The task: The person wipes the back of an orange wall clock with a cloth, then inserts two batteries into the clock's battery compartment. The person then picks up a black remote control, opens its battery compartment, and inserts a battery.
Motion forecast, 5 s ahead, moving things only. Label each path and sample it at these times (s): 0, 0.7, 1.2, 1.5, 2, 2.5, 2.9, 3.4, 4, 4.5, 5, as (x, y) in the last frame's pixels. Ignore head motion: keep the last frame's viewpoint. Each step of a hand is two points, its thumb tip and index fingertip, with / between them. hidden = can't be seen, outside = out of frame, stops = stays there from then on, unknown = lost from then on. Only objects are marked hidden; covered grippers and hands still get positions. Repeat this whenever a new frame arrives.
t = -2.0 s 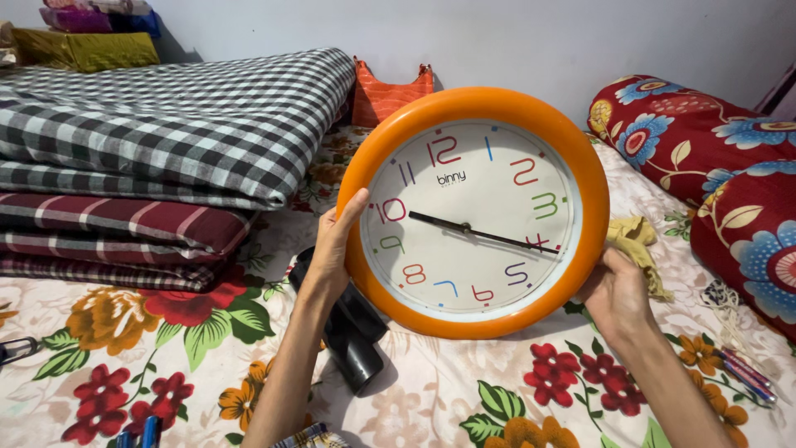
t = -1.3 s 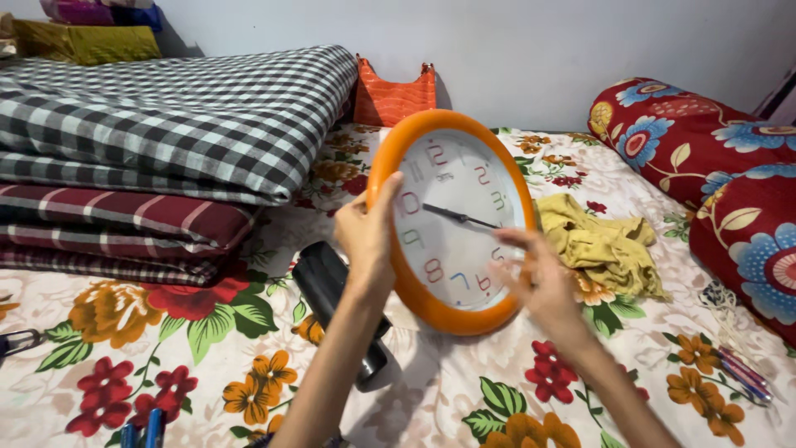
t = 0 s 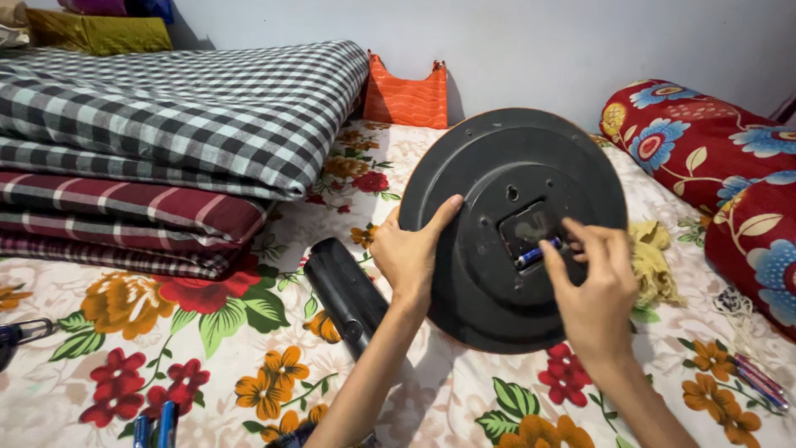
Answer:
orange wall clock: (514, 230) (509, 228) (515, 228) (512, 232) (516, 231) (526, 221) (528, 216) (543, 216) (539, 217) (536, 214) (534, 212)
blue and red battery: (537, 253) (544, 242) (550, 252) (548, 250) (583, 237) (547, 243) stops
left hand: (455, 201)/(426, 206) (460, 209)/(424, 227) (469, 212)/(428, 222) (461, 215)/(425, 228) (458, 212)/(432, 222) (448, 213)/(433, 213) (400, 224)/(430, 228) (401, 236)/(435, 225) (399, 238)/(438, 233) (397, 239)/(435, 239) (396, 239)/(436, 243)
right hand: (547, 248)/(567, 225) (529, 258)/(565, 229) (552, 245)/(570, 243) (558, 240)/(579, 245) (582, 236)/(604, 212) (553, 242)/(581, 217) (553, 240)/(571, 221) (562, 235)/(582, 217) (549, 243)/(572, 223) (562, 234)/(570, 240) (558, 238)/(568, 246)

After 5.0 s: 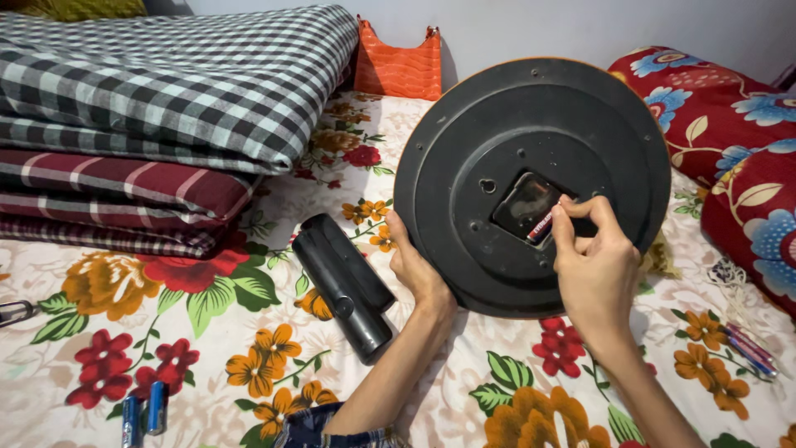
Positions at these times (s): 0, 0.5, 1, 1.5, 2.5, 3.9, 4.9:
orange wall clock: (531, 188) (534, 200) (557, 194) (545, 196) (585, 155) (520, 231) (581, 163)
blue and red battery: (545, 223) (550, 225) (566, 240) (562, 234) (539, 203) hidden (518, 185)
left hand: (389, 218)/(430, 221) (393, 215)/(432, 222) (401, 206)/(439, 213) (399, 204)/(435, 213) (410, 170)/(429, 157) (434, 220)/(436, 189) (571, 241)/(564, 171)
right hand: (556, 214)/(566, 221) (554, 222)/(578, 206) (588, 228)/(701, 146) (561, 236)/(699, 150) (594, 203)/(703, 176) (546, 234)/(572, 200) (645, 190)/(635, 166)

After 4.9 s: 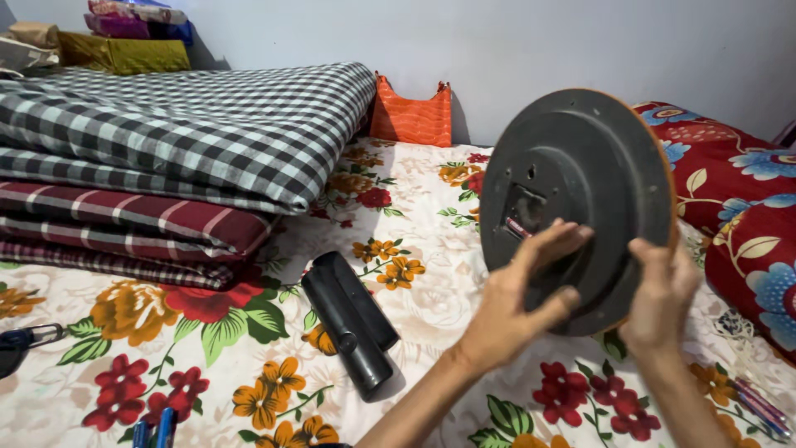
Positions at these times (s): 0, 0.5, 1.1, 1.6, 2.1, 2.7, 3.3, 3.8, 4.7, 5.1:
orange wall clock: (577, 212) (561, 229) (547, 228) (544, 224) (540, 221) (537, 221) (544, 230) (524, 254) (526, 252) (515, 243)
blue and red battery: (519, 230) (518, 253) (500, 250) (509, 253) (506, 256) (502, 256) hidden hidden hidden hidden
left hand: (564, 287)/(556, 221) (499, 246)/(491, 222) (486, 236)/(478, 226) (490, 244)/(483, 235) (487, 241)/(481, 235) (480, 242)/(480, 234) (516, 231)/(510, 218) (486, 223)/(478, 190) (441, 228)/(438, 211) (426, 215)/(426, 213)
right hand: (639, 239)/(629, 216) (671, 240)/(650, 217) (649, 245)/(637, 218) (653, 241)/(626, 216) (657, 233)/(624, 211) (651, 235)/(622, 210) (634, 233)/(622, 209) (492, 310)/(479, 273) (628, 250)/(624, 237) (614, 258)/(612, 242)

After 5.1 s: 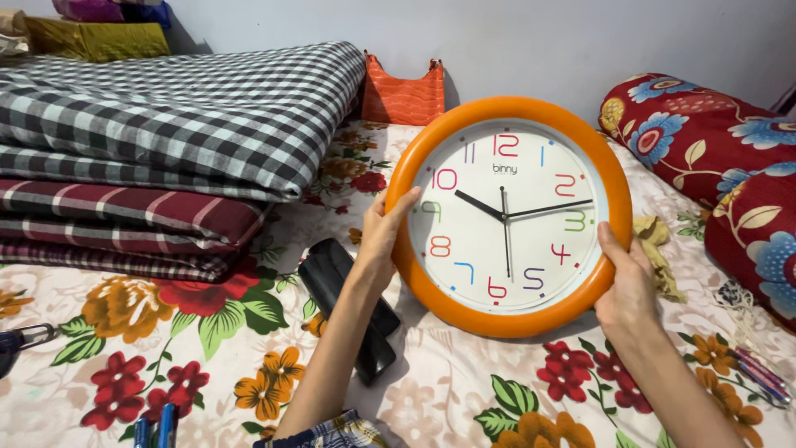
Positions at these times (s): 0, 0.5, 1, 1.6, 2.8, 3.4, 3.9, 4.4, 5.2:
orange wall clock: (507, 217) (504, 205) (488, 220) (501, 216) (499, 196) stops
long black remote control: (342, 315) (342, 315) (342, 315) (342, 315) (346, 327) (465, 294) (544, 279) (481, 271) (473, 285)
black remote battery cover: hidden hidden hidden hidden hidden (457, 276) (559, 262) (479, 243) (472, 257)
left hand: (417, 192)/(417, 191) (407, 190)/(408, 179) (398, 205)/(394, 196) (441, 230)/(425, 211) (357, 277)/(320, 253) (444, 223)/(432, 242) (497, 303)/(513, 276) (458, 206)/(489, 204) (443, 216)/(483, 230)
right hand: (607, 228)/(605, 212) (598, 233)/(588, 220) (574, 255)/(566, 218) (576, 248)/(575, 227) (491, 281)/(503, 258) (484, 302)/(482, 283) (576, 242)/(591, 225) (498, 301)/(490, 263) (478, 296)/(467, 296)

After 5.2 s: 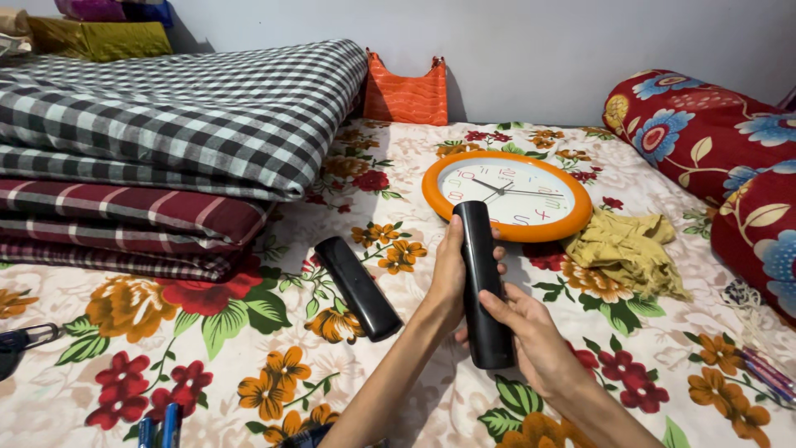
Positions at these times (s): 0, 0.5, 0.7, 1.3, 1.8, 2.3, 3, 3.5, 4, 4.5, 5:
long black remote control: (483, 285) (476, 282) (477, 287) (489, 297) (501, 317) (481, 314) (484, 312) (500, 314) (498, 319) (499, 325) (501, 317)
black remote battery cover: (479, 256) (472, 255) (472, 261) (488, 253) (522, 245) (579, 238) (552, 296) (560, 296) (568, 296) stops
slim blue and red battery: (770, 368) (770, 368) (770, 368) (770, 368) (770, 368) (770, 368) (770, 368) (770, 368) (739, 359) (720, 353) (664, 314)
slim blue and red battery: (767, 380) (767, 380) (767, 380) (767, 380) (767, 380) (767, 380) (767, 380) (767, 380) (733, 365) (712, 356) (674, 352)
left hand: (451, 215)/(491, 229) (440, 212)/(482, 233) (443, 219)/(480, 236) (462, 222)/(499, 244) (499, 240)/(522, 251) (492, 237)/(527, 264) (471, 222)/(517, 239) (511, 259)/(498, 244) (500, 258)/(503, 262) (493, 262)/(493, 264) (486, 252)/(491, 249)
right hand: (486, 296)/(474, 296) (485, 302)/(472, 298) (485, 301)/(477, 302) (497, 283)/(504, 296) (510, 272)/(535, 227) (583, 254)/(578, 233) (547, 289)/(543, 266) (513, 293)/(515, 270) (739, 378)/(733, 340) (698, 376)/(711, 355) (680, 365)/(680, 344)

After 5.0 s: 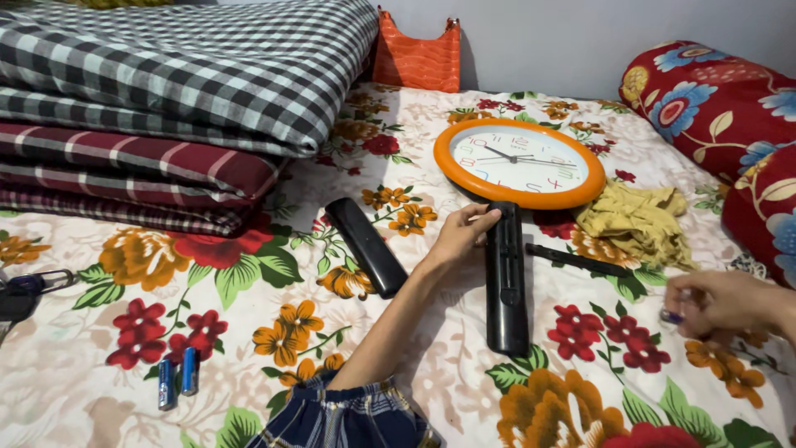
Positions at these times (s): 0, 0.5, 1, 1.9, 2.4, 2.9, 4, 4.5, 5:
long black remote control: (506, 279) (512, 304) (512, 304) (512, 304) (515, 308) (545, 227) (537, 221) (531, 213) (520, 223)
slim blue and red battery: (669, 279) (586, 203) (616, 183) (586, 200) (570, 208) (587, 193) (562, 207) (571, 200) (558, 202)
slim blue and red battery: (673, 317) (562, 228) (569, 194) hidden hidden (468, 250) hidden hidden hidden
left hand: (495, 215)/(499, 213) (527, 227)/(522, 218) (545, 196)/(554, 194) (465, 225)/(474, 214) (524, 269)/(510, 232) (492, 194)/(486, 192) (531, 240)/(530, 211) (523, 195)/(537, 205) (514, 201)/(515, 209)
right hand: (676, 330)/(678, 311) (580, 219)/(574, 204) (615, 192)/(602, 181) (590, 206)/(587, 181) (578, 214)/(578, 199) (603, 200)/(603, 195) (571, 215)/(569, 204) (583, 202)/(574, 194) (568, 211)/(565, 193)

